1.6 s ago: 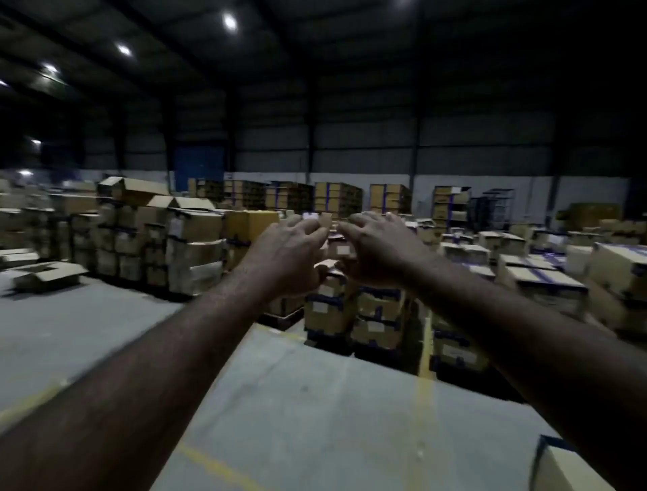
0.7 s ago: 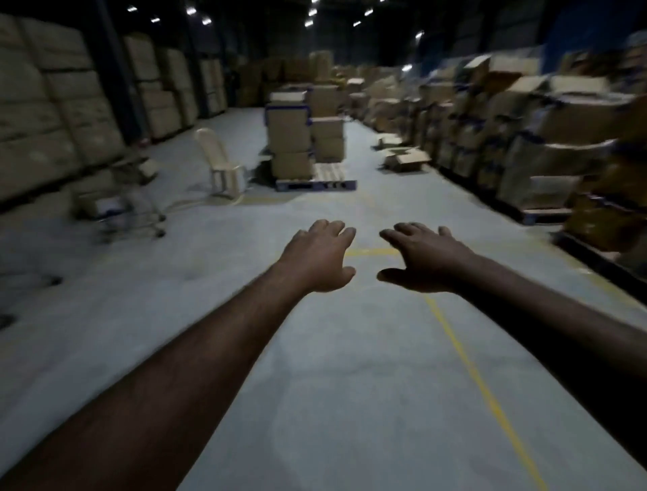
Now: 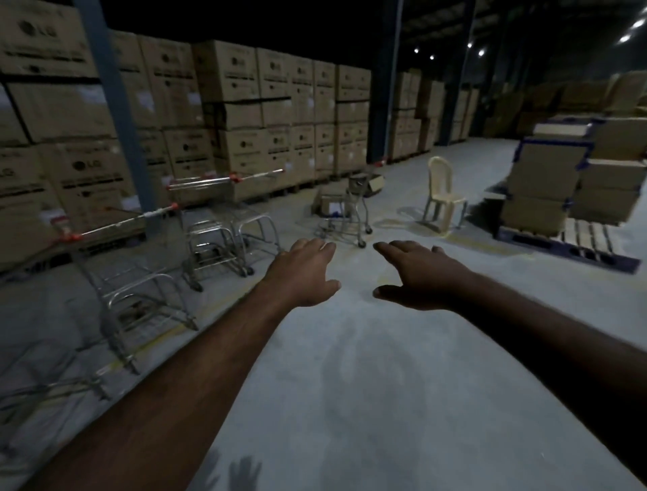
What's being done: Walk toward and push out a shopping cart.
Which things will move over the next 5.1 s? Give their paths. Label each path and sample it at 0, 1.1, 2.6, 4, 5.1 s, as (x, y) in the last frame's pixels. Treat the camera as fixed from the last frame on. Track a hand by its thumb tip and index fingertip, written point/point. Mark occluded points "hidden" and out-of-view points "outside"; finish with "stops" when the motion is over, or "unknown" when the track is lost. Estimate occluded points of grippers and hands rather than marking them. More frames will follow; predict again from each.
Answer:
metal shopping cart with orange corners: (116, 273) (116, 273) (133, 256) (261, 262) (323, 308)
left hand: (341, 280)/(332, 238) (182, 205)/(166, 189) (124, 233)/(112, 218) (190, 238)/(195, 234) (232, 244)/(255, 252)
right hand: (371, 288)/(375, 237) (196, 203)/(187, 185) (134, 225)/(140, 222) (201, 233)/(227, 233) (227, 252)/(257, 276)

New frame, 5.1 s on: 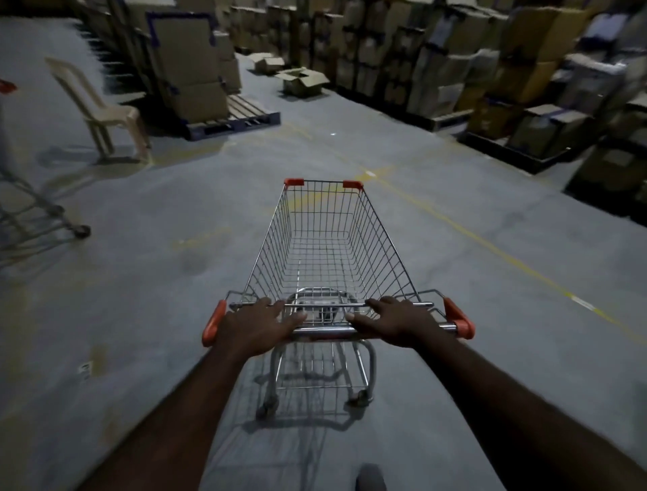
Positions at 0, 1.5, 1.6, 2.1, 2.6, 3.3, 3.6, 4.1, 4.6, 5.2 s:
metal shopping cart with orange corners: (323, 278) (434, 136) (434, 130) (445, 108) (453, 93) (464, 75) (475, 72) (473, 63) (465, 60) (468, 57)
left hand: (307, 310)/(285, 296) (419, 151)/(404, 158) (417, 146)/(404, 153) (423, 124)/(414, 128) (434, 109)/(427, 112) (450, 86)/(443, 92) (454, 83)/(449, 90) (459, 73)/(450, 77) (450, 68)/(446, 69) (446, 66)/(446, 64)
right hand: (348, 314)/(366, 298) (444, 158)/(452, 170) (442, 152)/(451, 164) (446, 128)/(452, 136) (455, 111)/(460, 119) (466, 90)/(471, 100) (472, 85)/(478, 94) (460, 71)/(465, 82) (451, 72)/(455, 78) (446, 70)/(451, 66)

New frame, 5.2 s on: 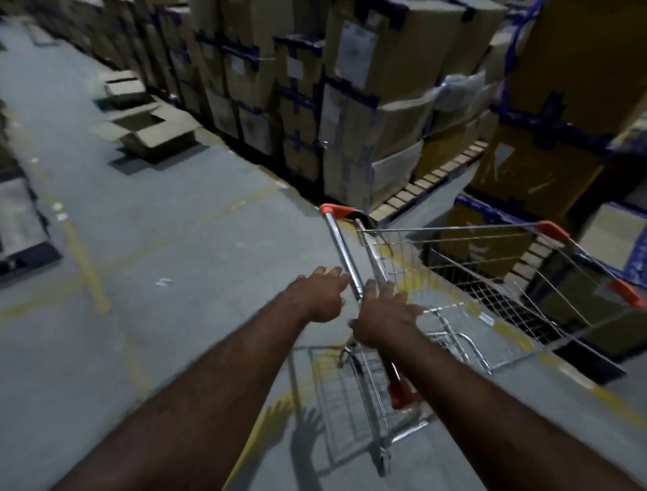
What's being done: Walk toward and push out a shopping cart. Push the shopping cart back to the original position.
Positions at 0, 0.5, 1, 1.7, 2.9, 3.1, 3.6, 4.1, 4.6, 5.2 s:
metal shopping cart with orange corners: (445, 304) outside stops
left hand: (343, 296)/(347, 267) (68, 376)/(41, 334) unknown
right hand: (347, 315)/(372, 276) (85, 364)/(70, 302) unknown

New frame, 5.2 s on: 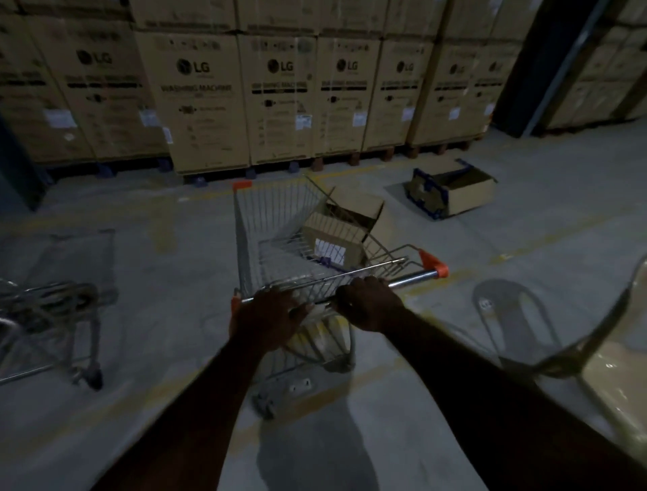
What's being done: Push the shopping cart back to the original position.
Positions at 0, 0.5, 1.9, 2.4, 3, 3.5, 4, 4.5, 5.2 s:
metal shopping cart missing one orange corner: (301, 271) (346, 305) outside hidden hidden hidden hidden hidden hidden
left hand: (312, 304)/(295, 286) (272, 351)/(265, 333) unknown
right hand: (333, 301)/(343, 303) (306, 383)/(335, 376) unknown

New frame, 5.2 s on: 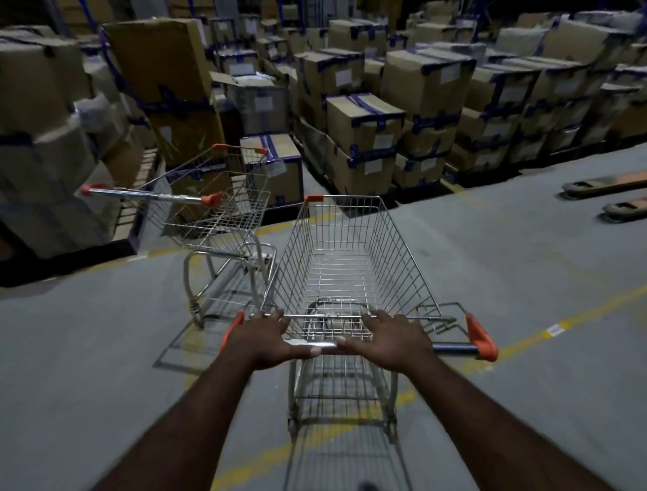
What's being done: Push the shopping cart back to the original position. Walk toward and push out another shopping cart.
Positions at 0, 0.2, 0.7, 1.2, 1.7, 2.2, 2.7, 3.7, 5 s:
metal shopping cart missing one orange corner: (342, 285) (333, 243) (319, 173) (312, 144) (304, 131) (304, 133) (304, 133) hidden hidden
left hand: (319, 350)/(293, 311) (318, 289)/(293, 267) (321, 204)/(301, 202) (325, 161)/(305, 168) (315, 147)/(304, 149) (353, 139)/(350, 132) (432, 150)/(446, 135) outside unknown
right hand: (337, 339)/(361, 312) (334, 281)/(354, 268) (331, 198)/(341, 196) (338, 160)/(344, 162) (321, 146)/(331, 141) (356, 137)/(367, 131) (447, 141)/(470, 140) unknown

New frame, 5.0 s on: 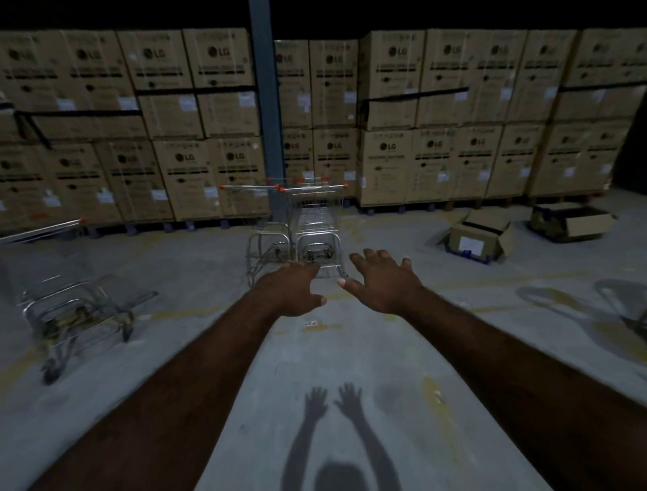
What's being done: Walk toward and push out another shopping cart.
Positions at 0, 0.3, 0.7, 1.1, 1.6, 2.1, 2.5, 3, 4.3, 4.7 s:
metal shopping cart with orange corners: (315, 218) (315, 218) (315, 218) (315, 218) (315, 218) (314, 215) (313, 217) (314, 221) (316, 256) (308, 271)
left hand: (326, 296)/(316, 257) (332, 247)/(327, 221) (332, 209)/(329, 196) (334, 193)/(328, 183) (316, 183)/(311, 175) (308, 192)/(305, 186) (311, 186)/(303, 192) (326, 188)/(310, 194) (383, 220)/(367, 231) (390, 227)/(370, 240)
right hand: (338, 277)/(352, 250) (341, 232)/(350, 215) (340, 193)/(347, 184) (341, 181)/(345, 175) (328, 174)/(330, 170) (318, 185)/(321, 182) (316, 187)/(320, 186) (328, 191)/(332, 193) (388, 218)/(375, 220) (392, 228)/(372, 228)

